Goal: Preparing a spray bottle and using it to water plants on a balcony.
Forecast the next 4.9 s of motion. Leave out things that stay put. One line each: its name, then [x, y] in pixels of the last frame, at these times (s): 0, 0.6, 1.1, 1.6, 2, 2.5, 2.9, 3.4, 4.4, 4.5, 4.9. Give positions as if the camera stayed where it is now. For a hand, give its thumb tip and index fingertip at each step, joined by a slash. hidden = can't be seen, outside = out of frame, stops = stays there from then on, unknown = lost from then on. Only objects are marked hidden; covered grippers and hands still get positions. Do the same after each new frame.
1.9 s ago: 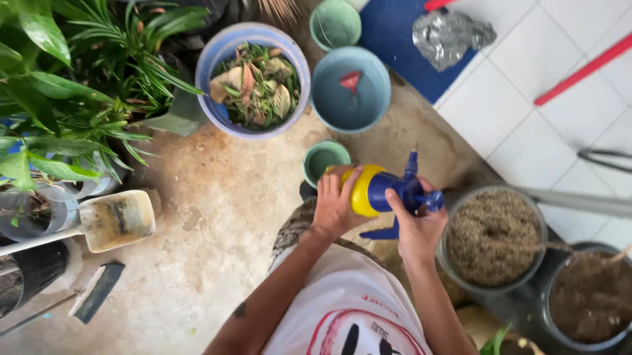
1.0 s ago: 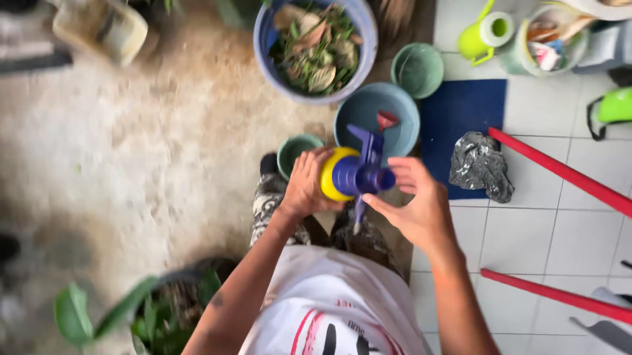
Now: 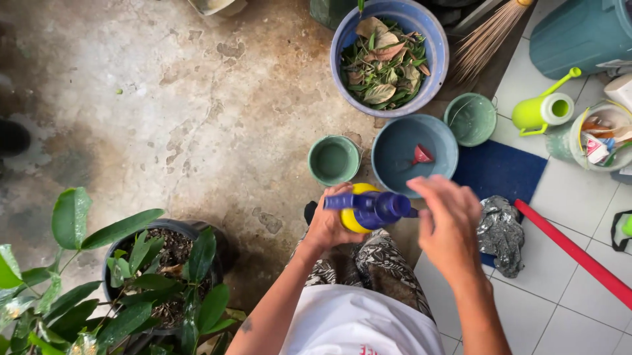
yellow spray bottle body: [357, 208] [362, 190] [337, 172] [336, 164] stops
blue pump sprayer head: [380, 208] [393, 180] [413, 176] [382, 177] [399, 175] [445, 161] [480, 147] [474, 137] stops
left hand: [364, 236]/[353, 188] [376, 212]/[361, 172] [345, 186]/[328, 161] [341, 176]/[327, 154] [340, 178]/[322, 155] [384, 187]/[377, 176] [427, 165]/[423, 158] [402, 177]/[397, 176] [398, 168]/[397, 167] [397, 168]/[396, 163] [345, 175]/[333, 165]
right hand: [417, 209]/[419, 178] [390, 210]/[402, 178] [420, 201]/[426, 175] [382, 192]/[395, 181] [401, 189]/[413, 183] [446, 170]/[457, 172] [484, 155]/[478, 156] [467, 151]/[463, 154] [400, 169]/[404, 166] [399, 170]/[403, 166] [405, 170]/[406, 167]

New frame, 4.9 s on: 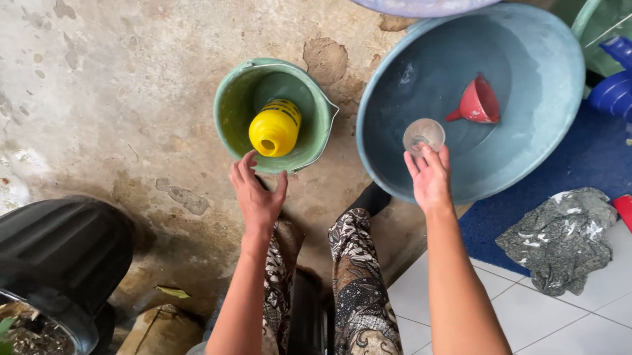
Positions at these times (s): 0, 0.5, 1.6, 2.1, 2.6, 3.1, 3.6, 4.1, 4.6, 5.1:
yellow spray bottle body: [275, 128] [275, 128] [275, 128] [275, 128] [275, 128] [275, 128] [275, 128] [275, 128] [276, 101] [310, 106]
red plastic funnel: [477, 103] [477, 103] [439, 117] [440, 136] [351, 150] [273, 150] [264, 142] [267, 146] [270, 133] [263, 136]
clear drinking glass: [424, 138] [470, 146] [482, 171] [477, 178] [433, 170] [404, 158] [408, 149] [409, 150] [409, 141] [409, 140]
left hand: [285, 172]/[255, 152] [449, 134]/[445, 123] [408, 127]/[417, 110] [413, 129]/[427, 106] [332, 167]/[334, 161] [255, 169]/[258, 167] [224, 152]/[220, 122] [228, 151]/[222, 126] [282, 128]/[263, 97] [263, 133]/[232, 102]
right hand: [427, 149]/[431, 139] [441, 154]/[492, 139] [447, 174]/[497, 162] [441, 179]/[493, 170] [421, 175]/[457, 165] [390, 164]/[426, 148] [393, 155]/[429, 141] [396, 156]/[430, 144] [398, 146]/[428, 135] [398, 144]/[429, 133]

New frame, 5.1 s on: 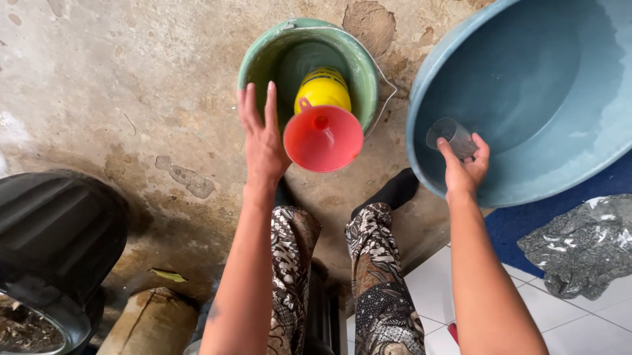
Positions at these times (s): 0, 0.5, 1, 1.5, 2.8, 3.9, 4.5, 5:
red plastic funnel: [323, 138] [323, 138] [323, 138] [323, 138] [360, 155] [372, 157] [368, 158] [364, 154]
clear drinking glass: [451, 138] [449, 136] [473, 144] [438, 119] [430, 156] [433, 112] [474, 128] [429, 146]
small green bucket with wire handle: [308, 83] [326, 89] [345, 101] stops
left hand: [297, 122]/[267, 85] [271, 119]/[251, 96] [294, 144]/[264, 110] [339, 155]/[318, 119] [344, 153]/[331, 122] [343, 158]/[334, 126] [342, 153]/[332, 120] [343, 152]/[332, 119]
right hand: [440, 142]/[475, 132] [437, 140]/[470, 131] [451, 140]/[487, 136] [428, 112]/[448, 110] [385, 176]/[445, 154] [421, 109]/[446, 114] [465, 151]/[492, 131] [391, 170]/[452, 148]

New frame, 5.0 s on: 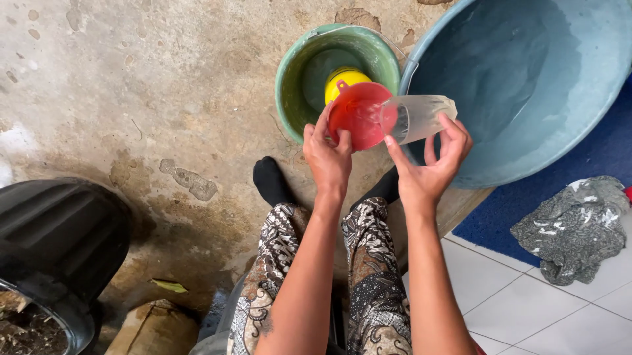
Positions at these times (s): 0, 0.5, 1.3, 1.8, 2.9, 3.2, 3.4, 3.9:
clear drinking glass: [419, 117] [432, 124] [425, 109] [433, 110] [474, 129] [451, 141] [425, 114] [431, 112]
right hand: [385, 143]/[439, 116] [392, 144]/[443, 130] [407, 114]/[440, 120] [427, 128]/[448, 119] [444, 139]/[494, 129] [432, 145]/[467, 139] [412, 114]/[436, 119] [430, 127]/[441, 114]

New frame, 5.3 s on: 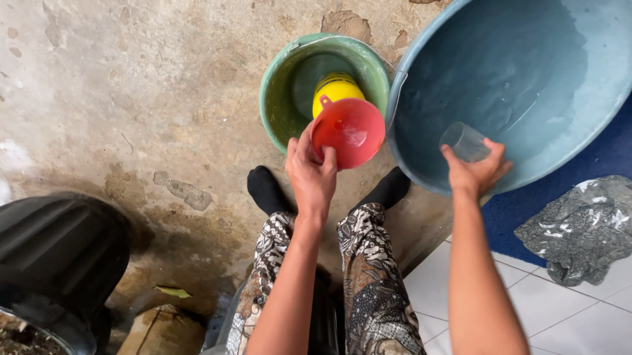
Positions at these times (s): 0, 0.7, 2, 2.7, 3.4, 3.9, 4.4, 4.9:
red plastic funnel: [348, 133] [349, 137] [345, 132] [350, 138] [346, 138] [343, 139] [344, 136] [337, 145]
clear drinking glass: [466, 143] [418, 94] [405, 146] [446, 139] [434, 100] [405, 154] [411, 159] [441, 176]
right hand: [444, 150]/[488, 142] [409, 100]/[430, 97] [368, 164]/[415, 150] [428, 141]/[463, 140] [440, 118]/[442, 105] [375, 177]/[427, 149] [370, 176]/[424, 162] [395, 192]/[461, 183]

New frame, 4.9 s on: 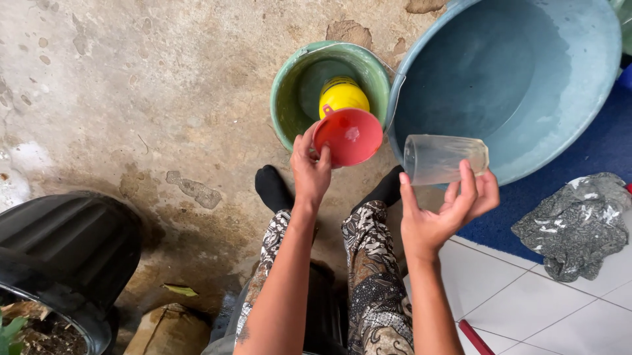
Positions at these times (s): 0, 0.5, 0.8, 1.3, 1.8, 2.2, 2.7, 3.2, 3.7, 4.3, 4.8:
red plastic funnel: [348, 137] [340, 158] [342, 149] [354, 134] stops
clear drinking glass: [445, 160] [455, 181] [464, 165] [449, 136] [425, 76] [434, 110] [406, 140] [406, 134] [458, 138] [434, 128] [443, 72]
left hand: [327, 145]/[322, 120] [319, 161]/[319, 140] [322, 151]/[320, 128] [333, 142]/[328, 115] stops
right hand: [403, 177]/[464, 165] [422, 199]/[478, 185] [441, 177]/[489, 164] [434, 141]/[470, 135] [423, 82]/[436, 82] [438, 126]/[447, 105] [376, 164]/[425, 139] [370, 156]/[422, 133] [441, 145]/[486, 131] [417, 127]/[453, 133] [447, 87]/[450, 81]

